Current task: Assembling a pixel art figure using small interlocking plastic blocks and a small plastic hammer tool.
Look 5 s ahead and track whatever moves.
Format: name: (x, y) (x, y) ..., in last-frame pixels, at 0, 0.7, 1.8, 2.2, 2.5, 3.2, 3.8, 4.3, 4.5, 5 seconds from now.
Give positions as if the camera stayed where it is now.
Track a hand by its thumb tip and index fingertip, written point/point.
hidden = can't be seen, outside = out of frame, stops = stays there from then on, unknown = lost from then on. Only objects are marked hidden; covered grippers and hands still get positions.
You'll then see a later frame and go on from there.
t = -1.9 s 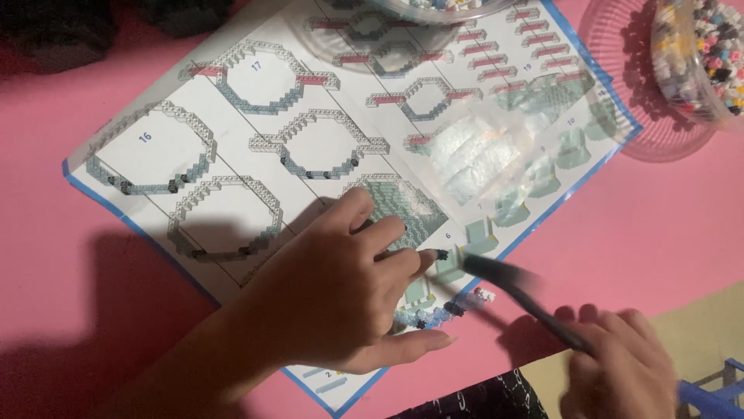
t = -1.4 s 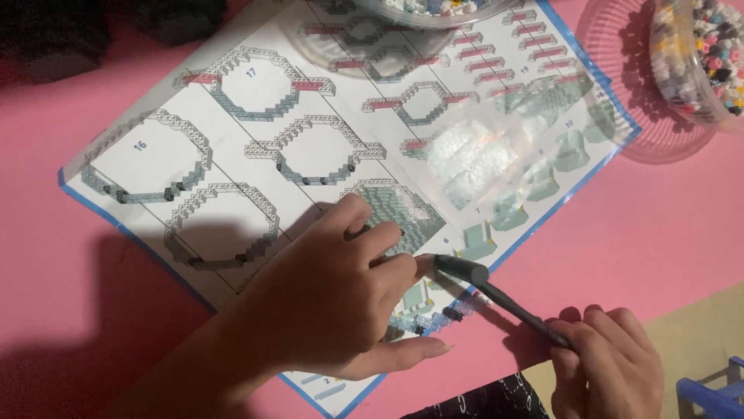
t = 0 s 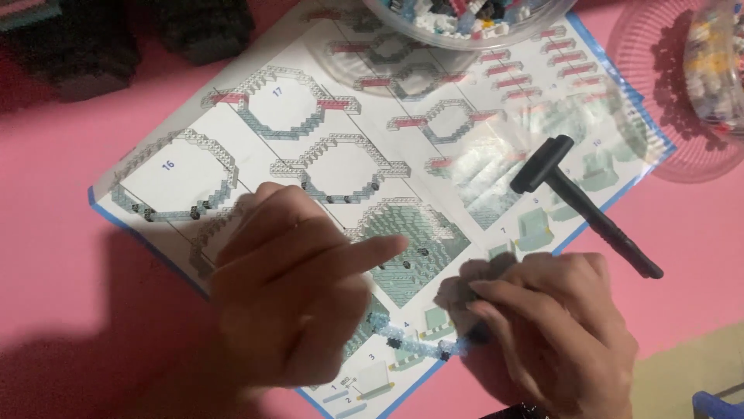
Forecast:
curved light blue and black block strip: (418, 348) (418, 348) (418, 348) (418, 348) (418, 348) (418, 348) (418, 348) (453, 354) (456, 353) (442, 381)
small black block: hidden (502, 377) outside (548, 341) (565, 302) (539, 275) (564, 287) (540, 276) (524, 274) (532, 279)
left hand: (348, 268)/(402, 245) (480, 371)/(468, 415) outside/(509, 413) outside (372, 373)/(375, 284) (388, 371)/(335, 317) (365, 355)/(365, 293) (411, 377)/(438, 338) (453, 401)/(445, 330) (451, 401)/(429, 331)
right hand: (471, 301)/(475, 290) (500, 388)/(517, 367) outside/(518, 406) outside/(515, 399) (567, 311)/(571, 297) (545, 283)/(554, 274) (564, 290)/(570, 281) (537, 284)/(549, 276) (528, 285)/(542, 268) (534, 311)/(542, 274)

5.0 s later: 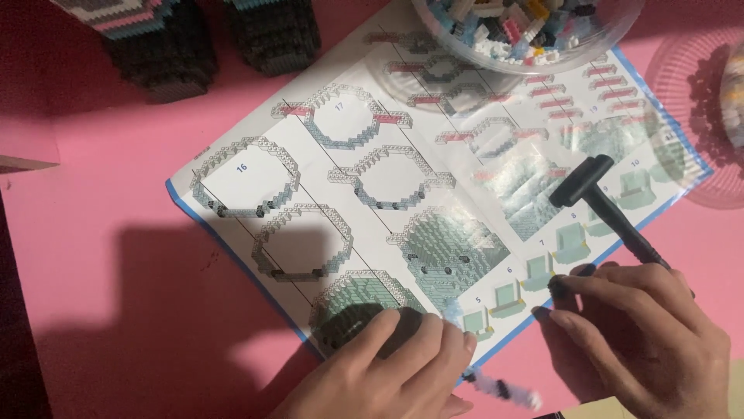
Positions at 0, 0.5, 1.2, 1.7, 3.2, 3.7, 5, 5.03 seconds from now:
small black plastic hammer: (622, 226) (622, 226) (622, 226) (622, 226) (622, 226) (620, 229) (566, 378) (543, 356)
curved light blue and black block strip: (473, 376) (465, 389) (457, 379) (458, 378) (457, 380) (457, 382) (454, 377) (453, 378)
small black block: (559, 286) (515, 294) (482, 299) (478, 297) (475, 300) (477, 306) (472, 300) (471, 301)
left hand: (481, 396)/(461, 328) (481, 388)/(458, 343) (479, 382)/(460, 310) (480, 380)/(458, 308) (465, 374)/(420, 335) (466, 381)/(462, 308) (469, 386)/(453, 308) (469, 385)/(456, 307)
right hand: (561, 317)/(571, 281) (523, 306)/(523, 287) (489, 315)/(484, 290) (486, 310)/(481, 290) (489, 327)/(476, 284) (654, 273)/(672, 255) (627, 386)/(602, 392) (619, 380)/(593, 383)

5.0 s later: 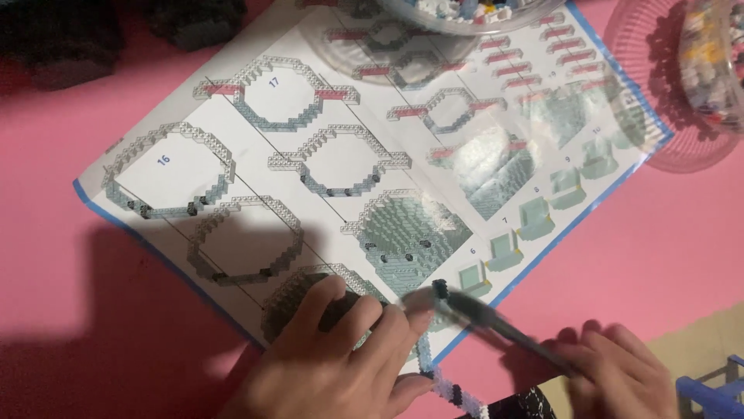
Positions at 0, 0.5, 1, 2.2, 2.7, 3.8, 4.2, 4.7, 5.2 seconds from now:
small black plastic hammer: (517, 338) (594, 212) (589, 198) stops
curved light blue and black block strip: (427, 369) (432, 371) (423, 365) (429, 299) (432, 305) (437, 299) stops
small black block: (439, 289) (426, 292) hidden (362, 282) (371, 284) stops
left hand: (442, 377)/(424, 297) (460, 380)/(411, 308) (437, 402)/(420, 279) (364, 293)/(345, 275) (373, 291)/(359, 272) (384, 309)/(363, 256) (364, 319)/(380, 296) (356, 330)/(393, 317) (396, 334)/(359, 278)
right hand: (592, 355)/(568, 359) (650, 273)/(638, 265) (441, 360)/(455, 355) (411, 317)/(409, 300) (394, 334)/(385, 308) (428, 326)/(422, 293) (433, 359)/(415, 325) (425, 352)/(407, 312) (431, 336)/(419, 305)

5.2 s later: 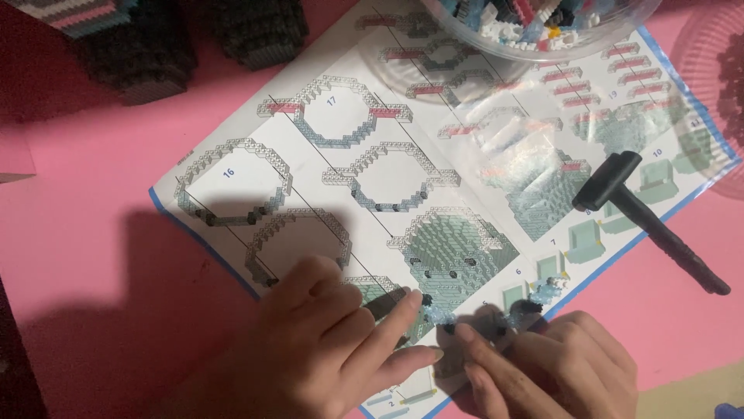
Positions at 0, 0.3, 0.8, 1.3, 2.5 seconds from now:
left hand: (445, 351)/(414, 295) (448, 359)/(403, 288) (450, 365)/(407, 282) (450, 371)/(413, 270) (448, 368)/(410, 266)
right hand: (481, 356)/(468, 323) (463, 365)/(449, 323) (451, 363)/(439, 319) (448, 357)/(434, 314) (437, 341)/(429, 301)

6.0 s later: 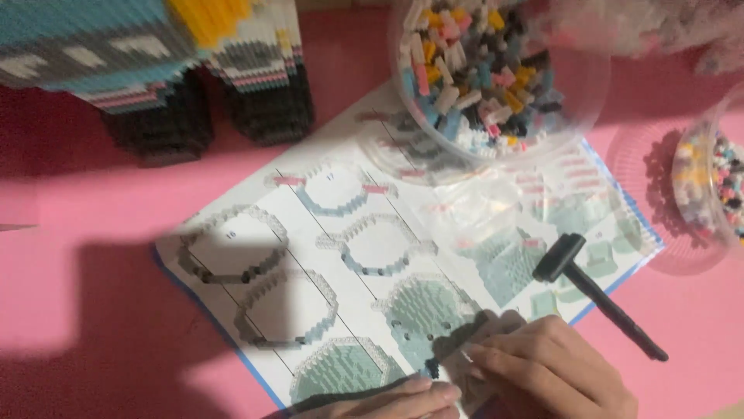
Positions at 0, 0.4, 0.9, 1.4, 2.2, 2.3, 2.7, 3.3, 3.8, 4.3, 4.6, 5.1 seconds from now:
small black plastic hammer: (599, 298) (599, 298) (599, 298) (599, 298) (599, 298) (599, 298) (599, 298) (599, 298) (599, 298) (605, 318) outside outside
curved light blue and black block strip: (425, 376) (430, 385) outside outside outside outside outside outside stops
small black block: (431, 368) (441, 373) (443, 377) stops
small light blue block: hidden (471, 374) (465, 372) (464, 371) (451, 375) stops
left hand: outside outside/(438, 394) outside/(431, 387) outside/(434, 387) outside/(431, 386) outside/(432, 387) outside/(428, 389) outside outside/(423, 405) outside/(437, 387) outside/(428, 392) outside/(425, 395)
right hand: (488, 377)/(470, 359) (475, 394)/(494, 366) (464, 390)/(471, 370) (469, 384)/(465, 364) (456, 388)/(453, 368) (456, 388)/(455, 368) (452, 386)/(453, 361) (469, 371)/(476, 382) (485, 402)/(483, 370) (631, 372)/(640, 359) outside outside

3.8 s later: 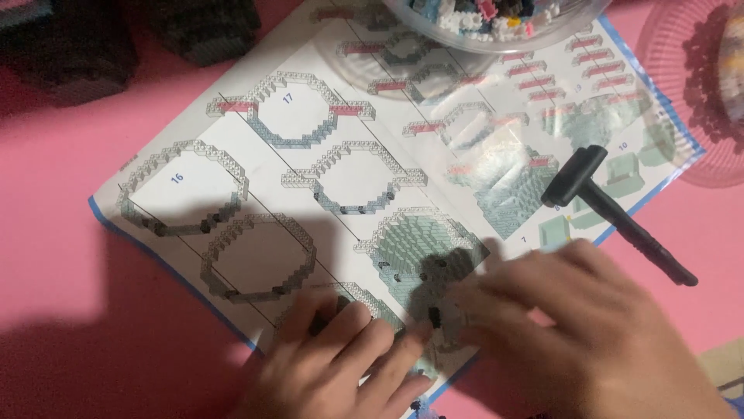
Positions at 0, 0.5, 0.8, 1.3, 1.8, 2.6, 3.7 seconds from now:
small black plastic hammer: (617, 219) (622, 239) (547, 369) (533, 368) (559, 382) (518, 358) (556, 395)
left hand: (444, 368)/(408, 342) (441, 371)/(423, 323) (443, 366)/(414, 328) (433, 362)/(411, 332) (435, 359)/(414, 325) stops
right hand: (476, 335)/(475, 301) (650, 294)/(661, 279) (595, 386)/(582, 391) (520, 354)/(545, 367) (496, 349)/(541, 364) (551, 344)/(555, 369) (585, 389)/(578, 375)

